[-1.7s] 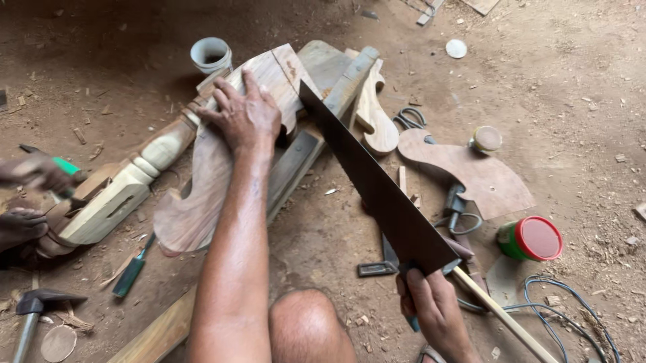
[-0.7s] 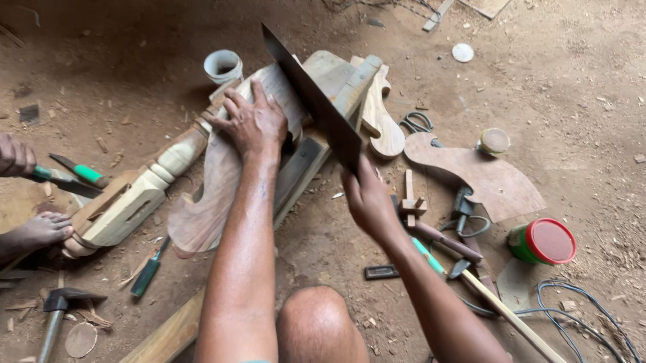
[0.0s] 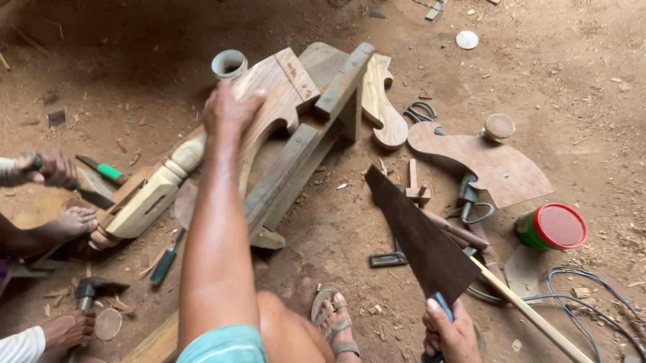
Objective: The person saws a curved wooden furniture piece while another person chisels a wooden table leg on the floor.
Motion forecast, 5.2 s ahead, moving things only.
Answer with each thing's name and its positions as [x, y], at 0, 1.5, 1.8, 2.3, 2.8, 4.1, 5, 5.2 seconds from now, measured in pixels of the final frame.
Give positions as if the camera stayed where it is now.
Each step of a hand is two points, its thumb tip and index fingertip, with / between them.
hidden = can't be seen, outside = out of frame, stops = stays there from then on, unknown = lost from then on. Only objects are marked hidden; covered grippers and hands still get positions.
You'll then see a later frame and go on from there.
hand saw with blue handle: [426, 244] [358, 253] [379, 247] [435, 203] [363, 182] [291, 83] [363, 188] [304, 103]
large curved wooden furniture piece: [242, 126] [251, 120] [230, 114] [243, 126] [219, 148] [215, 148] [218, 145] [220, 151]
left hand: [265, 95]/[232, 84] [266, 123]/[240, 94] [228, 83]/[199, 82] [237, 93]/[210, 90] [267, 98]/[239, 80] [264, 82]/[227, 74] stops
right hand: [431, 305]/[433, 298] [359, 299]/[369, 279] [389, 290]/[388, 287] [444, 283]/[436, 285] [388, 249]/[382, 252] [317, 142]/[320, 140] [378, 239]/[377, 243] [327, 155]/[332, 146]

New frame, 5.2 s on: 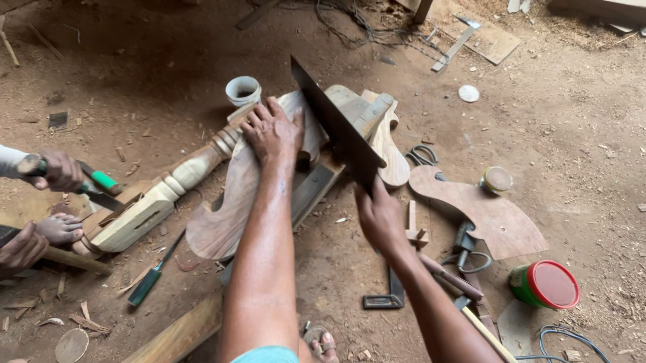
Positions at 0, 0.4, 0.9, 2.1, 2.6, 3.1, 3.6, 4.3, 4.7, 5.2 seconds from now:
hand saw with blue handle: [343, 133] [395, 222] [388, 220] [381, 214] [421, 268] [410, 286] [417, 285] [418, 286] [416, 288] [424, 287]
large curved wooden furniture piece: [246, 169] [244, 164] [239, 164] [239, 171] [255, 159] [275, 149] [323, 150] [331, 150] [338, 161] [301, 154]
left hand: [300, 110]/[266, 96] [297, 104]/[265, 93] [294, 98]/[262, 86] [292, 102]/[261, 89] [287, 116]/[238, 102] [268, 153]/[225, 147] [285, 162]/[283, 126] [287, 183]/[283, 138] [311, 187]/[301, 133] [280, 174]/[277, 134]
right hand: [363, 188]/[365, 177] [412, 284]/[408, 276] [404, 285]/[397, 282] [399, 280]/[395, 286] [436, 342]/[431, 338] [413, 338]/[411, 327] [412, 330]/[413, 327] [413, 333]/[413, 325] [411, 332]/[413, 329] [422, 334]/[425, 335]

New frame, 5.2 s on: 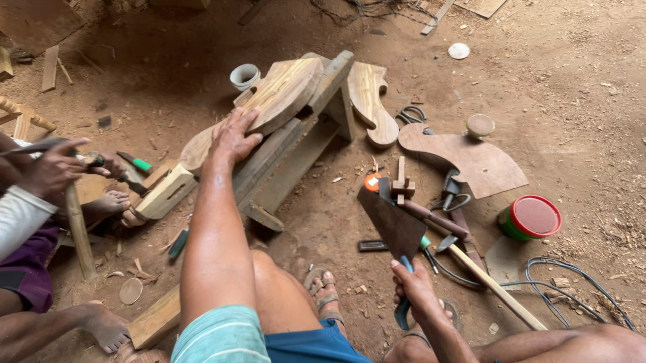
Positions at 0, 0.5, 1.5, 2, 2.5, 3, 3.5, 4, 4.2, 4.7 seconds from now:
hand saw with blue handle: [396, 226] [388, 226] [377, 224] [374, 222] [380, 222] [383, 223] [374, 218] [377, 220] stops
large curved wooden furniture piece: [257, 111] [248, 116] [198, 138] [198, 138] [198, 138] [228, 104] [226, 99] [212, 102] [198, 111] [204, 112]
low wooden workbench: [291, 139] [291, 139] [270, 136] [263, 143] [273, 133] [266, 131] stops
left hand: [262, 140]/[257, 109] [268, 131]/[258, 107] [242, 163]/[238, 137] [226, 163]/[217, 149] [230, 175]/[220, 151] [244, 108]/[234, 109] [281, 62]/[249, 57] [250, 85]/[232, 73] [238, 92]/[226, 79] [247, 88]/[230, 81]
right hand: [393, 264]/[399, 267] [386, 262]/[394, 265] [380, 253]/[386, 254] [375, 254]/[381, 254] [379, 255]/[387, 256] [377, 262]/[385, 264] [367, 261]/[379, 257] [374, 261]/[382, 263] [378, 263]/[384, 263] [380, 264]/[388, 260]

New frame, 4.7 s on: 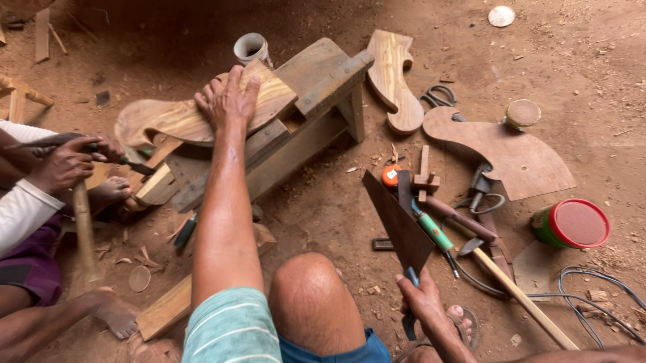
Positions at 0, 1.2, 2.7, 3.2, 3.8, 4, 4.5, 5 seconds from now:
hand saw with blue handle: [400, 230] [345, 95] [303, 108] [294, 105] [287, 93] [277, 86] stops
large curved wooden furniture piece: [207, 113] [202, 109] [192, 109] [188, 109] stops
left hand: [257, 76]/[238, 66] [243, 68]/[244, 65] [242, 64]/[235, 67] stops
right hand: [399, 278]/[408, 271] [372, 194]/[367, 160] [344, 161]/[341, 174] [335, 156]/[332, 170] [326, 144]/[327, 161] [319, 134]/[323, 153] stops

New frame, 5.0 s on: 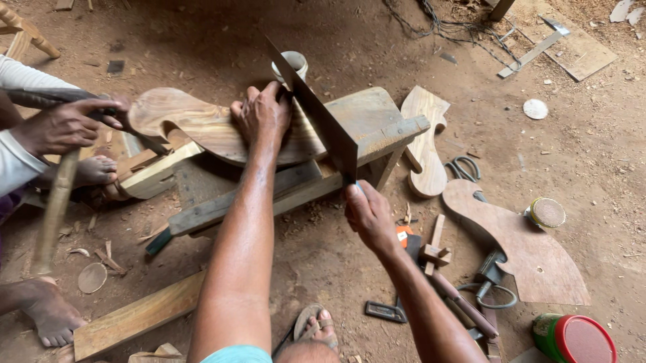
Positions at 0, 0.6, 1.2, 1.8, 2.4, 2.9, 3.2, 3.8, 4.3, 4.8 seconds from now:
hand saw with blue handle: [325, 123] [326, 127] [353, 170] [348, 164] [363, 183] [361, 178] [312, 110] [307, 106] [366, 188] [361, 176]
left hand: [289, 85]/[280, 89] [288, 84]/[279, 85] [327, 175]/[284, 116] [312, 191]/[283, 116] [315, 190]/[281, 116] [310, 192]/[281, 118] [311, 193]/[283, 119] [312, 193]/[280, 119] stops
right hand: [355, 189]/[351, 208] [358, 199]/[352, 216] [382, 243]/[370, 255] [375, 233]/[366, 250] [387, 255]/[374, 270] [382, 251]/[371, 265] [335, 164]/[327, 183] [335, 168]/[328, 187] [391, 264]/[379, 251] [384, 254]/[379, 239]

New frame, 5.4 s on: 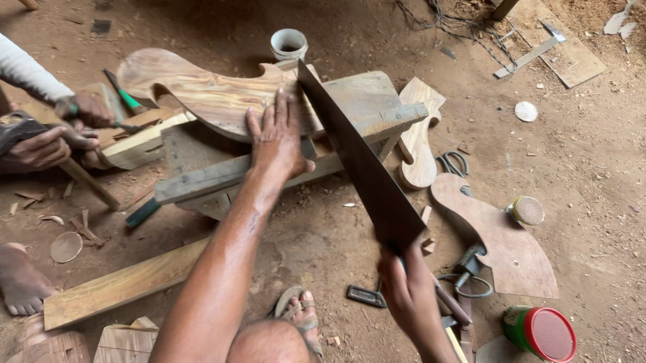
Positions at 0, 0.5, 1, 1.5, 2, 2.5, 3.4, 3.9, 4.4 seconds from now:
hand saw with blue handle: [371, 171] [350, 140] [329, 103] [358, 147] [375, 183] [375, 185] [373, 176] [379, 198] [370, 178]
right hand: [386, 243]/[381, 222] [371, 213]/[365, 202] [353, 172]/[351, 163] [374, 216]/[368, 204] [390, 256]/[382, 249] [391, 265]/[384, 258] [390, 250]/[381, 243] [399, 273]/[389, 267] [388, 257]/[380, 246]

